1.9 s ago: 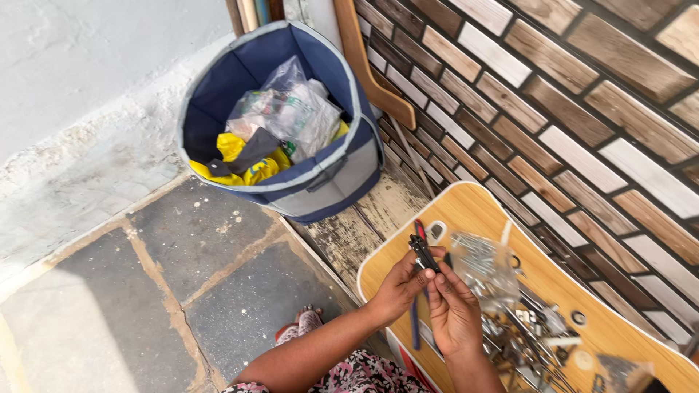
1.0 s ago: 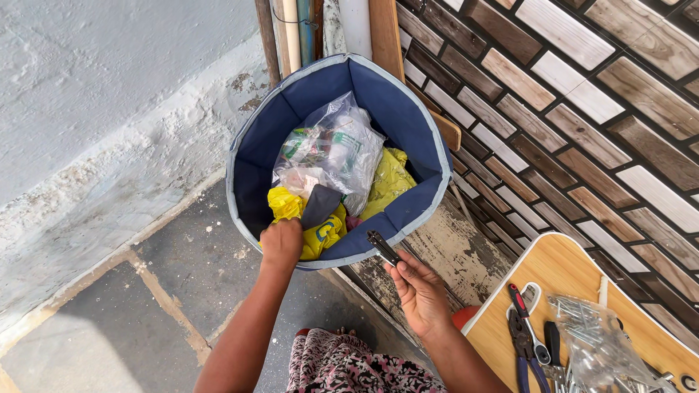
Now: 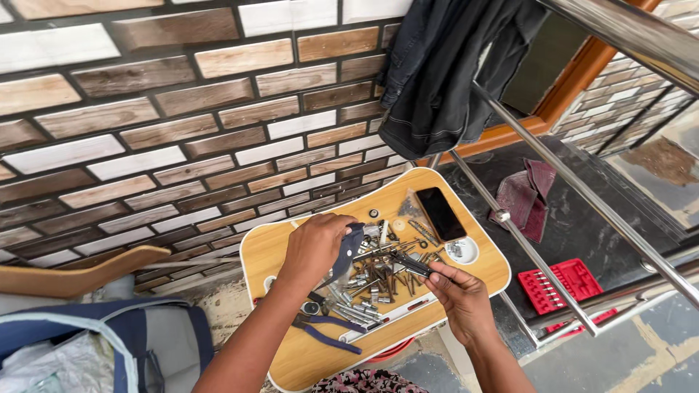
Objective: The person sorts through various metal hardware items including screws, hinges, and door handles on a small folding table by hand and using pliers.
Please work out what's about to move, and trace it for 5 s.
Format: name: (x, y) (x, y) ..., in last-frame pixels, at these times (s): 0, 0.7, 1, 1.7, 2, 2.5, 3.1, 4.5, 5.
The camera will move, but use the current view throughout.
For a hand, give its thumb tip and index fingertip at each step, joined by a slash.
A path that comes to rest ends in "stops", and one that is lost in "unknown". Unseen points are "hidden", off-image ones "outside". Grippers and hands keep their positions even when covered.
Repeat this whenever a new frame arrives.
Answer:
bunch of black metal bits: (414, 265) (462, 253) (452, 260) (440, 266) (434, 251) (423, 249) (414, 260) (438, 248) (454, 248)
navy snap-button pouch: (345, 251) (479, 218) (494, 229) (477, 252) (468, 228) (448, 234) (430, 249) (480, 236) (468, 239)
left hand: (344, 230)/(352, 219) (427, 221)/(444, 215) (447, 237)/(460, 228) (450, 241)/(454, 228) (443, 286)/(412, 219) (418, 278)/(405, 224) (425, 275)/(407, 262) (449, 273)/(436, 251) (437, 274)/(426, 252)
right hand: (437, 276)/(432, 265) (483, 250)/(475, 241) (473, 254)/(465, 247) (463, 258)/(454, 254) (452, 244)/(443, 241) (447, 242)/(438, 239) (435, 257)/(425, 255) (458, 247)/(450, 243) (474, 248)/(467, 242)

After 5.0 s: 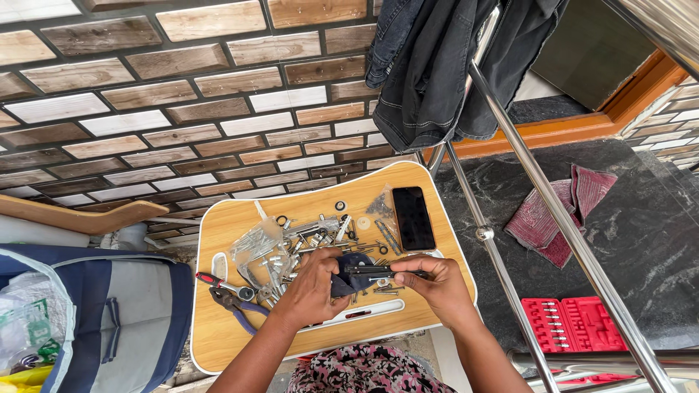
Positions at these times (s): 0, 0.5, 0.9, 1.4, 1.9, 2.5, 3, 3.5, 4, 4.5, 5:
bunch of black metal bits: (374, 271) (374, 262) (378, 259) (370, 264) (357, 253) (350, 237) (338, 241) hidden hidden hidden hidden
navy snap-button pouch: (349, 275) (350, 270) (358, 271) (351, 281) (347, 265) (334, 256) (337, 254) (333, 258) (318, 248) (169, 282) (134, 308)
left hand: (350, 292)/(336, 268) (350, 291)/(350, 264) (358, 289)/(361, 260) (358, 258)/(358, 242) (343, 241)/(343, 241) (324, 230)/(328, 232) (318, 236)/(322, 236) (316, 241)/(320, 241) (301, 243)/(305, 243) (127, 286)/(129, 284) (94, 300)/(92, 298)
right hand: (396, 277)/(392, 268) (392, 263)/(385, 254) (384, 262)/(379, 255) (386, 264)/(372, 259) (378, 251)/(362, 246) (354, 244)/(343, 225) (351, 247)/(337, 230) (348, 254)/(334, 242) (347, 263)/(317, 245) (293, 234)/(274, 230) (292, 241)/(282, 235)

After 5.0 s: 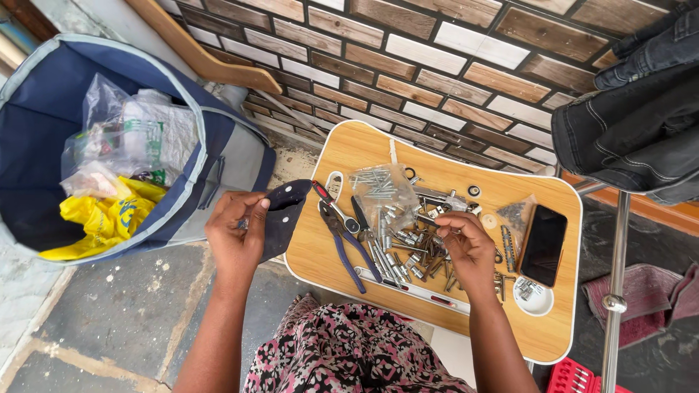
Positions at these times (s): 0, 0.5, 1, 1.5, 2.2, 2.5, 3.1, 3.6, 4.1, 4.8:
navy snap-button pouch: (281, 218) (441, 230) (551, 324) (576, 340) (537, 330) stops
left hand: (265, 199)/(264, 197) (414, 216)/(414, 216) (557, 281)/(558, 287) (518, 277)/(526, 269) (427, 229)/(436, 219) (359, 226)/(368, 222) (313, 209)/(300, 196) (327, 211)/(309, 193) (393, 249)/(395, 233) (435, 253)/(448, 233)
right hand: (442, 232)/(438, 222) (424, 278)/(445, 242) (510, 339)/(511, 328) (558, 352)/(559, 345) (545, 341)/(572, 345) (581, 333)/(567, 326) (576, 333)/(566, 326) (572, 346)/(558, 338) (495, 275)/(499, 267) (470, 257)/(475, 252)

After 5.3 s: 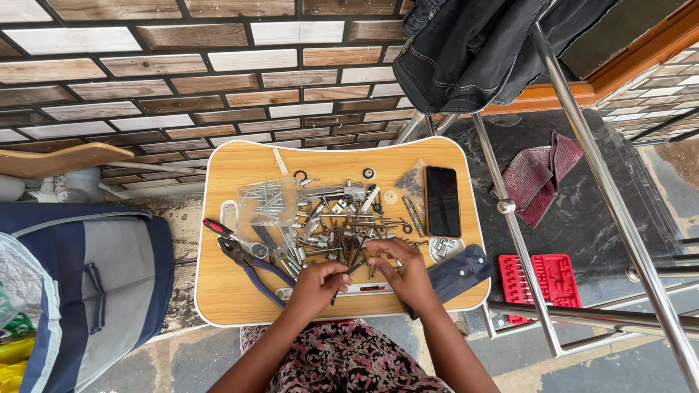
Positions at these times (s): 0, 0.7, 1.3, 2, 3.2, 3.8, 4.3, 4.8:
bunch of steel drill bits: (343, 279) (261, 287) (253, 292) (308, 292) (313, 273) (292, 272) (313, 271) (322, 263)
left hand: (346, 275)/(351, 273) (259, 278)/(266, 271) (250, 285)/(257, 277) (303, 281)/(311, 274) (316, 266)/(323, 263) (293, 278)/(298, 272) (309, 268)/(320, 264) (319, 262)/(328, 256)
right hand: (371, 263)/(369, 246) (349, 257)/(346, 249) (341, 251)/(340, 247) (322, 294)/(324, 289) (381, 271)/(381, 264) (426, 238)/(426, 231) (441, 234)/(443, 226) (410, 223)/(417, 220)

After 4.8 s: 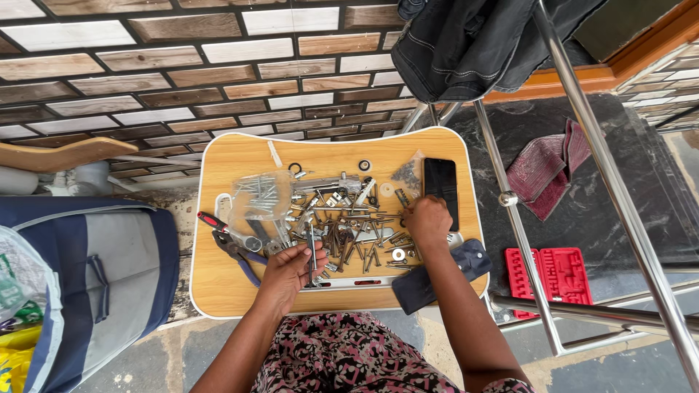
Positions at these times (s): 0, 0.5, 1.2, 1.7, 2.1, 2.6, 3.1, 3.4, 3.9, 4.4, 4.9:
bunch of steel drill bits: (311, 251) (323, 254) (303, 271) (237, 280) (241, 280) (240, 278) (267, 270) (278, 261) (297, 238) (294, 236) (291, 241)
left hand: (308, 250)/(318, 245) (320, 255)/(329, 247) (305, 269)/(314, 267) (228, 276)/(241, 269) (233, 277)/(245, 272) (230, 273)/(244, 265) (254, 265)/(268, 254) (266, 258)/(281, 249) (287, 234)/(301, 225) (282, 234)/(297, 225) (281, 239)/(296, 230)
right hand: (405, 213)/(412, 210) (344, 257)/(344, 252) (305, 282)/(310, 263) (317, 262)/(315, 251) (297, 261)/(298, 257) (330, 245)/(327, 239) (360, 259)/(360, 247) (366, 258)/(366, 247) (379, 215)/(375, 202) (389, 203)/(385, 196) (363, 206)/(363, 203)

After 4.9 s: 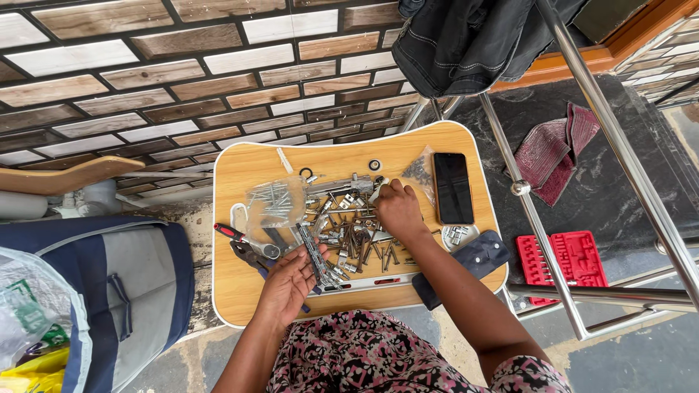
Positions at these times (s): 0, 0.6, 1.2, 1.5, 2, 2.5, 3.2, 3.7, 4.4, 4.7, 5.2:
bunch of steel drill bits: (312, 252) (320, 258) (335, 257) (355, 260) (368, 261) (395, 270) (460, 288) (489, 291) (538, 259) (528, 257) (523, 254)
left hand: (302, 252)/(316, 241) (309, 255)/(320, 246) (324, 255)/(334, 252) (344, 257)/(353, 253) (371, 265)/(378, 255) (396, 270)/(402, 261) (462, 295)/(473, 295) (467, 285)/(477, 266) (525, 276)/(524, 265) (507, 250)/(515, 246) (507, 245)/(516, 239)
right hand: (379, 209)/(379, 207) (382, 208)/(379, 207) (388, 219)/(390, 211) (387, 271)/(392, 265) (381, 299)/(386, 297) (422, 292)/(417, 273) (475, 316)/(472, 300) (501, 318)/(496, 306) (569, 281)/(558, 269) (561, 273)/(551, 264) (543, 266)/(537, 258)

